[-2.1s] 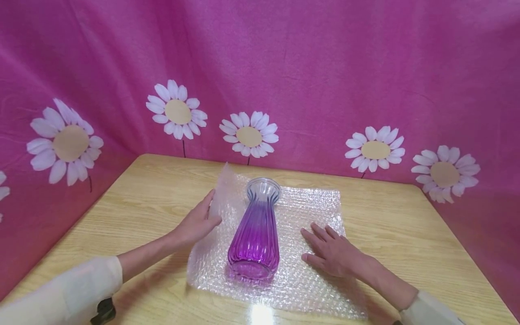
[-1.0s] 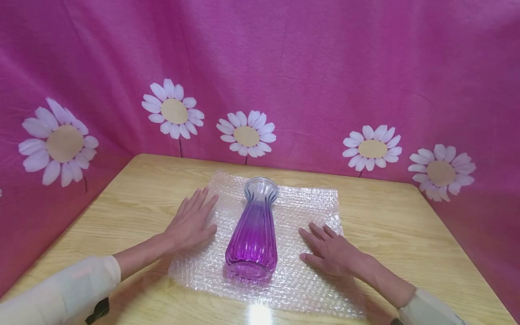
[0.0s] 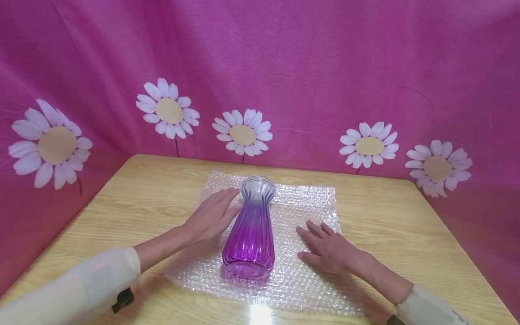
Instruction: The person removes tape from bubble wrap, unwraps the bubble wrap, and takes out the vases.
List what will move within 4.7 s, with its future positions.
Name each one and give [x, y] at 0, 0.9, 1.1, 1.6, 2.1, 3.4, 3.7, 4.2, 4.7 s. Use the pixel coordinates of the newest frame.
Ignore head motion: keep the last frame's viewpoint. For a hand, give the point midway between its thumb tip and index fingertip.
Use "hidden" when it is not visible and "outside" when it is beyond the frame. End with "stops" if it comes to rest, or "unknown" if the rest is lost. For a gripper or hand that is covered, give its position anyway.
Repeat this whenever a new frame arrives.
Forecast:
left hand: [243, 195] [257, 190] [255, 193] [260, 202] [264, 206] stops

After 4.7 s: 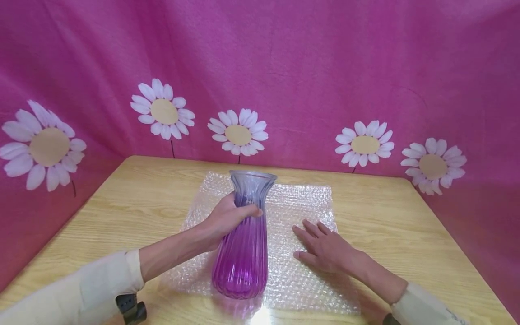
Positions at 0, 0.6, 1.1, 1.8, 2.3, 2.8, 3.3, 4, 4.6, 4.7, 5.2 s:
purple glass vase: [245, 236] [242, 218] [240, 200] [236, 180] [239, 170] [239, 162] [240, 157] [247, 150] stops
left hand: [260, 205] [258, 190] [255, 175] [249, 157] [252, 148] [250, 141] [250, 137] [255, 133] stops

